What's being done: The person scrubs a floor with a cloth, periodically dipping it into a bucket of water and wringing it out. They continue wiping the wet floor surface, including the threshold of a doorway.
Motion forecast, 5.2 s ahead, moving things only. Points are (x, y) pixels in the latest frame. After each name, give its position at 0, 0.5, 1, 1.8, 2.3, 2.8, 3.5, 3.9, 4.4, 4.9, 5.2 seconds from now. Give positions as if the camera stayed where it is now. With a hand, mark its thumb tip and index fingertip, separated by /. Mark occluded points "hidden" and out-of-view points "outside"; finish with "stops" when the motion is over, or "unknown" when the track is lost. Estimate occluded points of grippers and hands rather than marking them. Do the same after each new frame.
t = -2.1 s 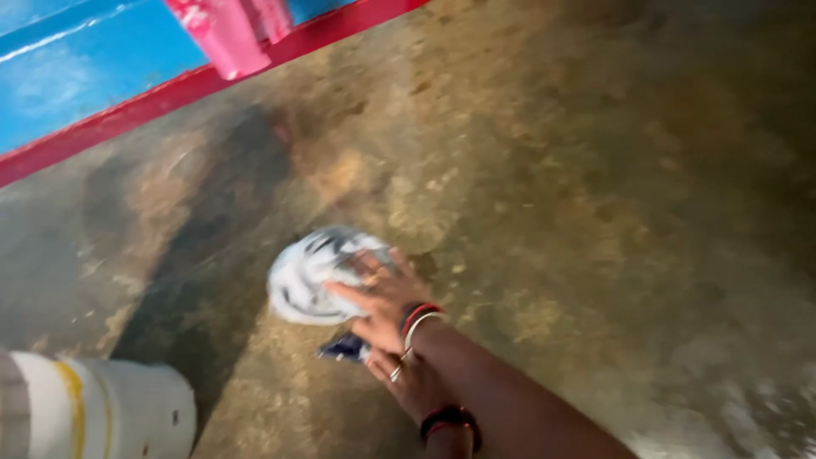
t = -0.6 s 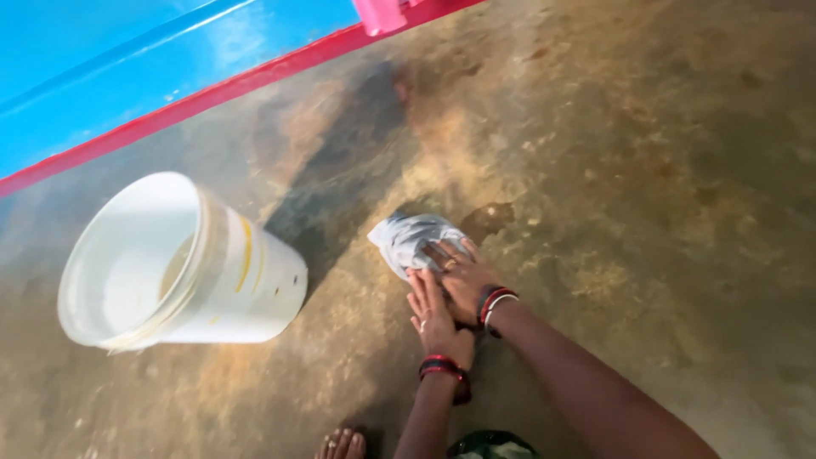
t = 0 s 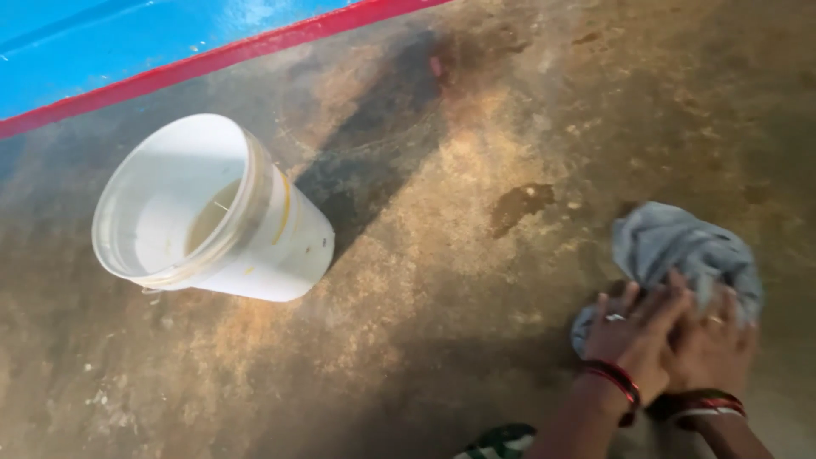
grey and navy cloth: (682, 270) (504, 181) (392, 288) (728, 349) (441, 304) (375, 345) (588, 303) (492, 323) (465, 356) (451, 330) (602, 333)
left hand: (664, 337)/(672, 286) (508, 248)/(485, 190) (424, 329)/(371, 266) (695, 412)/(738, 341) (440, 360)/(444, 288) (407, 390)/(363, 327) (611, 289)/(639, 264) (508, 316)/(527, 293) (443, 393)/(424, 350) (472, 401)/(439, 344) (607, 393)/(580, 335)
right hand: (649, 324)/(673, 276) (484, 227)/(492, 179) (420, 326)/(386, 287) (719, 408)/(731, 362) (432, 367)/(450, 293) (410, 414)/(389, 351) (575, 365)/(595, 301) (485, 398)/(494, 342) (432, 441)/(457, 364) (437, 360)/(440, 318) (588, 369)/(603, 321)

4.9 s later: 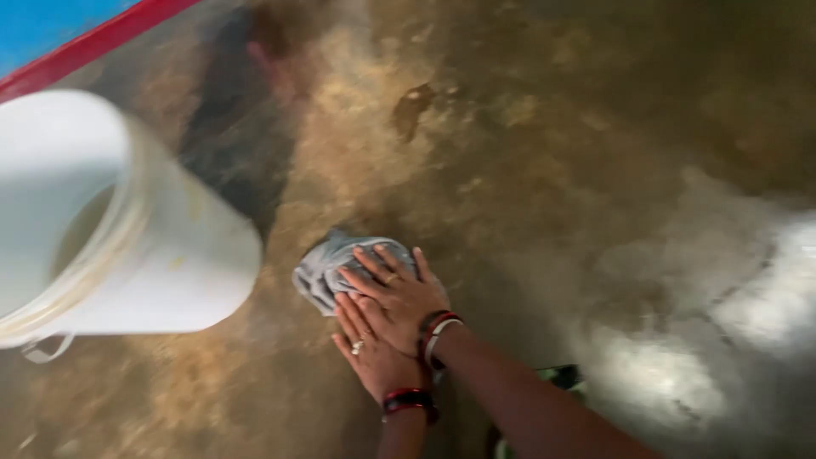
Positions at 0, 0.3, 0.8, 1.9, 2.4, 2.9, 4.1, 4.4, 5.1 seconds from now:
grey and navy cloth: (360, 274) (476, 207) (760, 196) (529, 238) (530, 309) (577, 262) outside outside (654, 212)
left hand: (409, 327)/(357, 296) (503, 255)/(463, 221) (799, 269)/(764, 206) (546, 302)/(514, 258) (536, 403)/(537, 347) (555, 228)/(548, 232) outside/(815, 162) outside (612, 248)/(600, 214)
right hand: (358, 302)/(343, 267) (477, 234)/(471, 196) (761, 221)/(764, 185) (507, 288)/(517, 228) (587, 421)/(537, 335) (615, 255)/(593, 215) outside/(815, 146) outside (612, 216)/(659, 177)

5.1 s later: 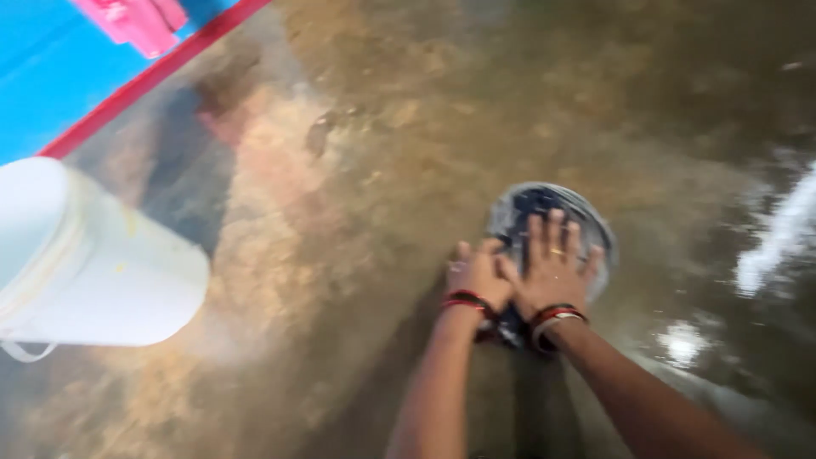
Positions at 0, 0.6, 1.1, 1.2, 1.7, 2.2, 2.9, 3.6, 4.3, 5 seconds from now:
grey and navy cloth: (548, 245) (371, 331) (730, 359) outside (760, 318) outside outside outside outside outside
left hand: (514, 284)/(506, 251) (380, 308)/(348, 278) (672, 340)/(653, 301) (759, 372)/(745, 328) (734, 354)/(696, 314) outside outside/(793, 427) outside outside outside
right hand: (510, 253)/(547, 211) (381, 389)/(361, 337) (735, 402)/(720, 335) (813, 428)/(805, 356) (756, 345)/(771, 291) outside outside outside outside outside

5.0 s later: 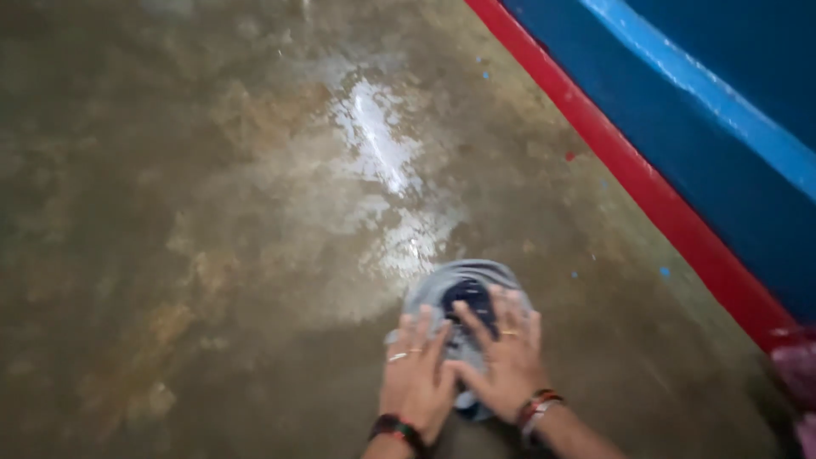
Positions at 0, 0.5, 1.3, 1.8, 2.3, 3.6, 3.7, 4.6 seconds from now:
grey and navy cloth: (467, 319) (492, 300) (683, 273) (760, 406) (666, 380) (653, 425) (646, 421) outside
left hand: (458, 370)/(451, 329) (504, 347)/(471, 303) (692, 303)/(673, 261) (756, 454)/(732, 390) (666, 387)/(643, 327) outside/(635, 420) outside/(630, 423) outside
right hand: (454, 363)/(464, 297) (499, 354)/(485, 301) (691, 300)/(701, 262) (731, 434)/(753, 387) (665, 379)/(685, 329) (608, 439)/(608, 376) (601, 440)/(611, 381) outside

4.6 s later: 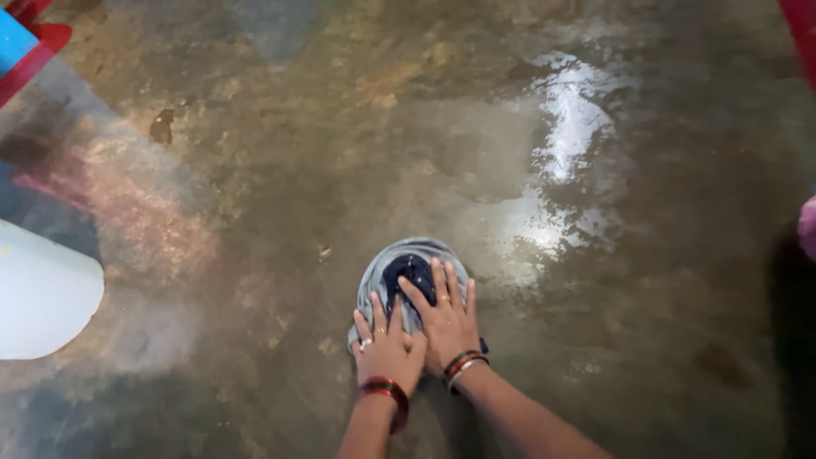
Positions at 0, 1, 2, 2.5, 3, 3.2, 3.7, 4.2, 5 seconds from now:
grey and navy cloth: (412, 291) (587, 247) (431, 346) (493, 254) (354, 229) (285, 287) (325, 401) (401, 284) (197, 324)
left hand: (425, 338)/(399, 298) (585, 277)/(571, 241) (449, 400)/(411, 349) (496, 293)/(479, 248) (366, 271)/(348, 234) (298, 331)/(274, 295) outside/(312, 397) (404, 326)/(389, 274) (210, 364)/(183, 325)
right hand: (402, 330)/(408, 277) (575, 271)/(593, 225) (421, 402)/(413, 342) (480, 292)/(496, 233) (356, 268)/(353, 216) (283, 334)/(277, 280) outside/(309, 400) (393, 325)/(404, 262) (207, 367)/(197, 311)

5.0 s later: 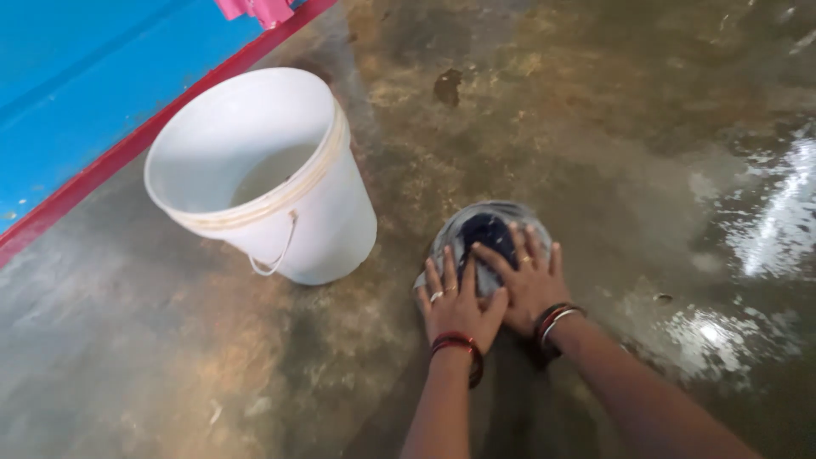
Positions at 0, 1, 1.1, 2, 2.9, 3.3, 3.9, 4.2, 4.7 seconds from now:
grey and navy cloth: (487, 252) (724, 352) outside (672, 378) (539, 287) (506, 85) (434, 62) (393, 87) (499, 192)
white plastic bucket: (268, 176) (268, 176) (268, 176) (268, 176) (268, 176) (268, 176) (268, 176) (426, 89) (495, 156)
left hand: (505, 292)/(470, 250) (761, 426)/(694, 342) outside/(791, 361) outside/(661, 388) (572, 402)/(590, 315) (560, 131)/(564, 26) (426, 67)/(422, 70) (430, 87)/(425, 114) (489, 166)/(495, 163)
right hand: (483, 296)/(483, 241) (713, 418)/(725, 352) (801, 446)/outside (628, 435)/(681, 373) (579, 316)/(569, 274) (541, 93)/(523, 70) (428, 63)/(417, 18) (442, 115)/(440, 89) (545, 218)/(539, 194)

